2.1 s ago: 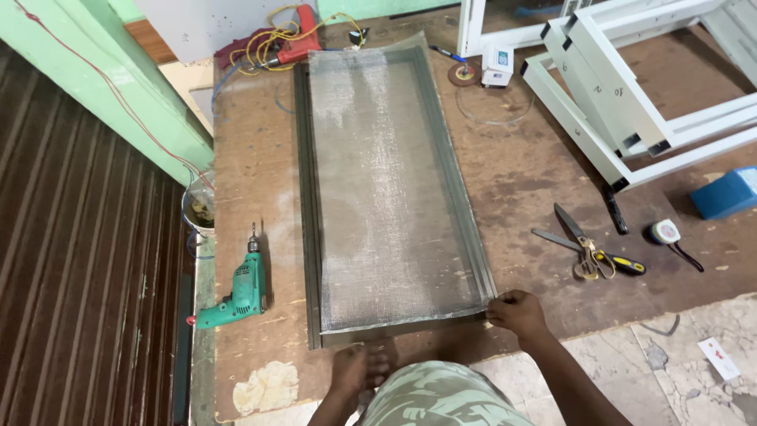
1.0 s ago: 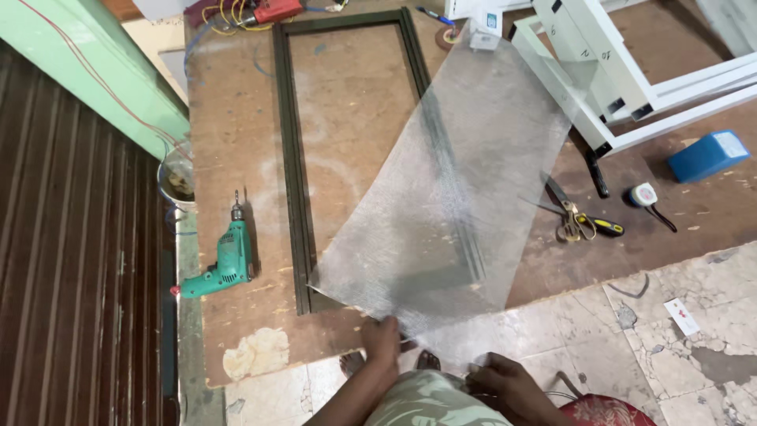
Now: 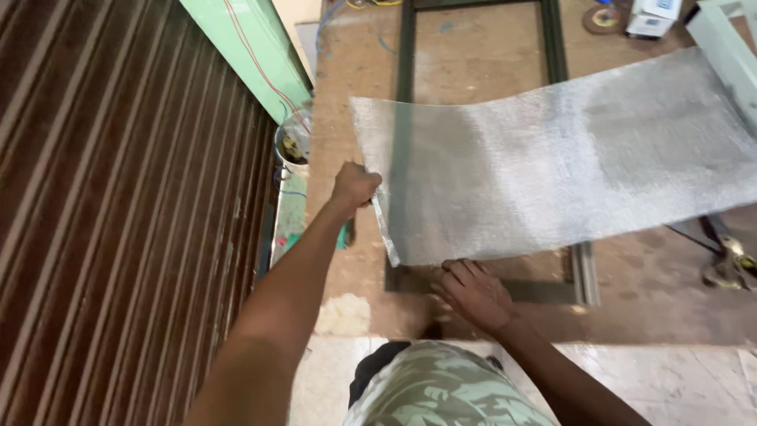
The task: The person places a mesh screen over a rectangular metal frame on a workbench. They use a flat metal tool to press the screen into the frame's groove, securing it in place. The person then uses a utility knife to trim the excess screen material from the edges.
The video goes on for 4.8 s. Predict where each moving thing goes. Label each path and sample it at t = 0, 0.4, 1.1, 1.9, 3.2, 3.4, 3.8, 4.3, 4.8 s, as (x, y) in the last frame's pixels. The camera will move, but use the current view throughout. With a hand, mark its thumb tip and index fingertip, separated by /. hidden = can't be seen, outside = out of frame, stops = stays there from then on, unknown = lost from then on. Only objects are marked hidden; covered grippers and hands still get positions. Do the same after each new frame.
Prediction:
silver wire mesh sheet: (556, 166) (520, 155) (522, 149) (492, 156) (457, 167) (459, 168) (466, 170) stops
green electric drill: (339, 238) (339, 238) (339, 180) (328, 92) stops
left hand: (377, 178)/(372, 189) (353, 185)/(347, 178) (368, 199)/(352, 161) (359, 272)/(356, 249) (345, 254)/(344, 250) (345, 252)/(344, 249) (343, 250)/(347, 241) (346, 259)/(347, 243) (346, 253)/(350, 242)
right hand: (447, 296)/(441, 278) (419, 244)/(416, 238) (438, 255)/(439, 250) (405, 261)/(401, 249) (356, 263)/(354, 258) (356, 259)/(356, 257) (361, 256)/(360, 258) (365, 263)/(363, 257) (367, 263)/(364, 256)

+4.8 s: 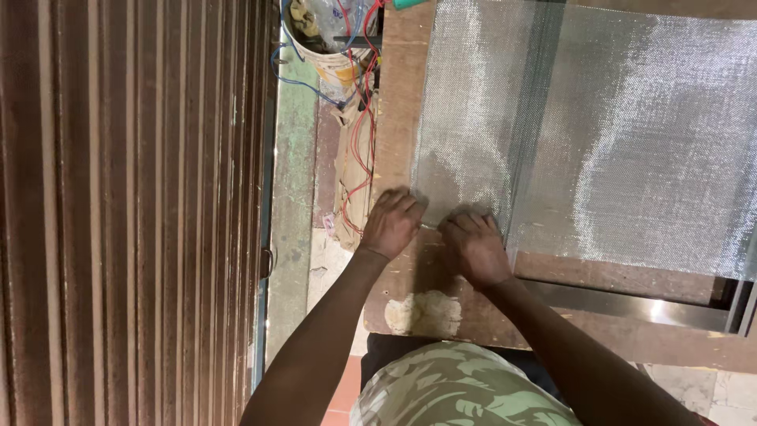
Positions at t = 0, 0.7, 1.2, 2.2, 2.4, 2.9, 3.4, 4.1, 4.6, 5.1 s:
silver wire mesh sheet: (627, 137) (633, 140) (643, 143) (653, 147) (658, 145) (634, 146) (650, 148) (643, 150) stops
left hand: (414, 216)/(422, 203) (411, 207)/(414, 207) (410, 211)/(412, 207) (406, 210)/(408, 209) (404, 207)/(407, 206) (385, 213)/(392, 206) (379, 213)/(385, 204) (495, 236)/(501, 226) (492, 240)/(495, 228) (487, 242)/(492, 230)
right hand: (448, 239)/(444, 229) (469, 249)/(460, 231) (470, 259)/(478, 230) (500, 232)/(504, 226) (497, 238)/(501, 228) (508, 240)/(506, 233) (514, 254)/(523, 241) (517, 249)/(517, 246) (535, 262)/(532, 251) (537, 257)/(537, 251)

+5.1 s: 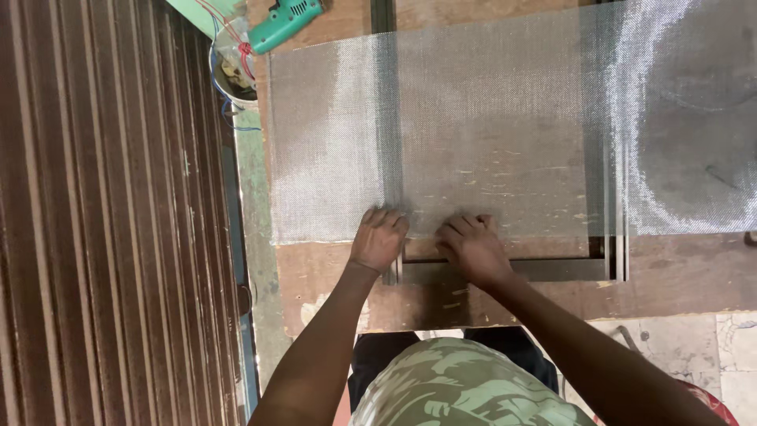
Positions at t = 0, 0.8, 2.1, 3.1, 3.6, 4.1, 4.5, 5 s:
silver wire mesh sheet: (509, 130) (508, 131) (500, 127) (495, 124) (496, 125) (494, 126) (486, 128) (484, 129)
left hand: (401, 238)/(403, 225) (394, 233)/(397, 226) (395, 237)/(396, 227) (501, 232)/(500, 214) (492, 222)/(496, 217) (494, 226)/(496, 218) (493, 223)/(498, 214) (493, 215)/(496, 218)
right hand: (444, 242)/(444, 236) (474, 245)/(469, 235) (513, 245)/(505, 231) (534, 237)/(527, 225) (530, 233)/(528, 227) (539, 222)/(540, 221) (563, 230)/(557, 226) (591, 239)/(582, 225)

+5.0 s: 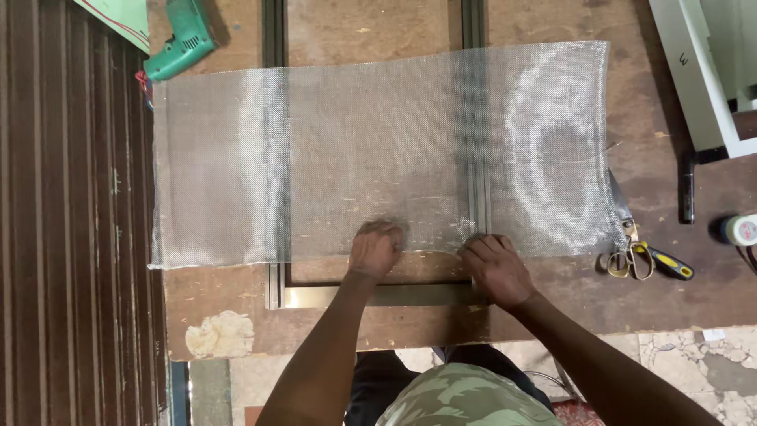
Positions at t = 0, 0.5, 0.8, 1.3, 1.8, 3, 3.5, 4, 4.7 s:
silver wire mesh sheet: (378, 160) (365, 158) (367, 155) (361, 159) (354, 157) (350, 158) (354, 157) (349, 157) (346, 155)
left hand: (395, 241)/(396, 244) (382, 245)/(386, 233) (440, 264)/(445, 233) (462, 239)/(460, 238) (454, 235)/(455, 232) (439, 231)/(447, 232) (445, 237)/(448, 231) (439, 236)/(443, 233) (442, 241)/(442, 235)
right hand: (472, 266)/(463, 252) (479, 265)/(480, 252) (475, 258)/(479, 247) (487, 253)/(484, 244) (488, 253)/(490, 243) (505, 247)/(507, 243) (523, 255)/(523, 248) (512, 247)/(514, 244) (519, 249)/(525, 245)

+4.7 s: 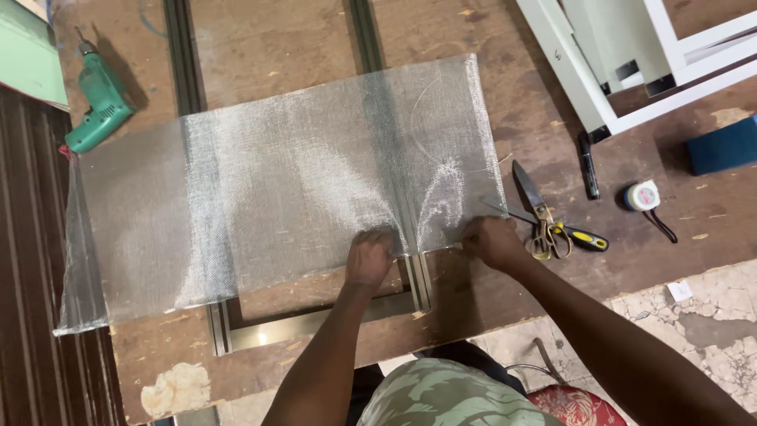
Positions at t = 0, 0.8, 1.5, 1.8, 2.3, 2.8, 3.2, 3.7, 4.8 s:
silver wire mesh sheet: (286, 187) (283, 188) (280, 191) (283, 191) (310, 184) (338, 169) (351, 170) (337, 174) (319, 155)
left hand: (389, 252)/(388, 247) (386, 253)/(385, 250) (383, 252)/(383, 252) (381, 260)/(383, 248) (384, 253)/(383, 248) (146, 328)/(130, 319) (103, 291)/(115, 290) (70, 291)/(79, 293) (291, 316)/(291, 316)
right hand: (463, 247)/(468, 242) (481, 246)/(484, 239) (496, 244)/(499, 241) (508, 248)/(509, 241) (504, 234)/(512, 230) (462, 253)/(468, 240) (456, 293)/(466, 285) (378, 301)/(390, 288) (366, 161)/(373, 130)

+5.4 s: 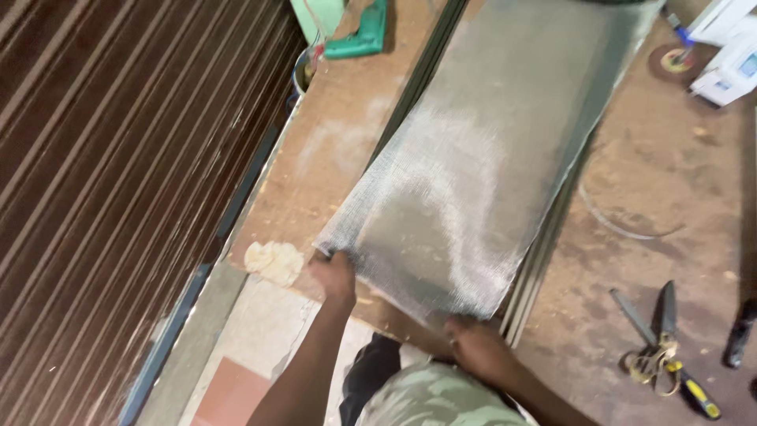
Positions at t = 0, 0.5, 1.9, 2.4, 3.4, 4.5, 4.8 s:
silver wire mesh sheet: (485, 148) (463, 154) (478, 129) (475, 145) (474, 171) (487, 184) (487, 178)
left hand: (340, 253)/(339, 246) (345, 266)/(343, 268) (369, 251)/(343, 248) (424, 302)/(435, 283) (436, 312)/(446, 289) (443, 332)/(449, 297) (442, 326)/(450, 294)
right hand: (453, 347)/(450, 336) (469, 333)/(466, 329) (565, 202)/(577, 189) (507, 313)/(491, 298) (536, 353)/(513, 324) (497, 362)/(507, 332) (496, 358)/(502, 328)

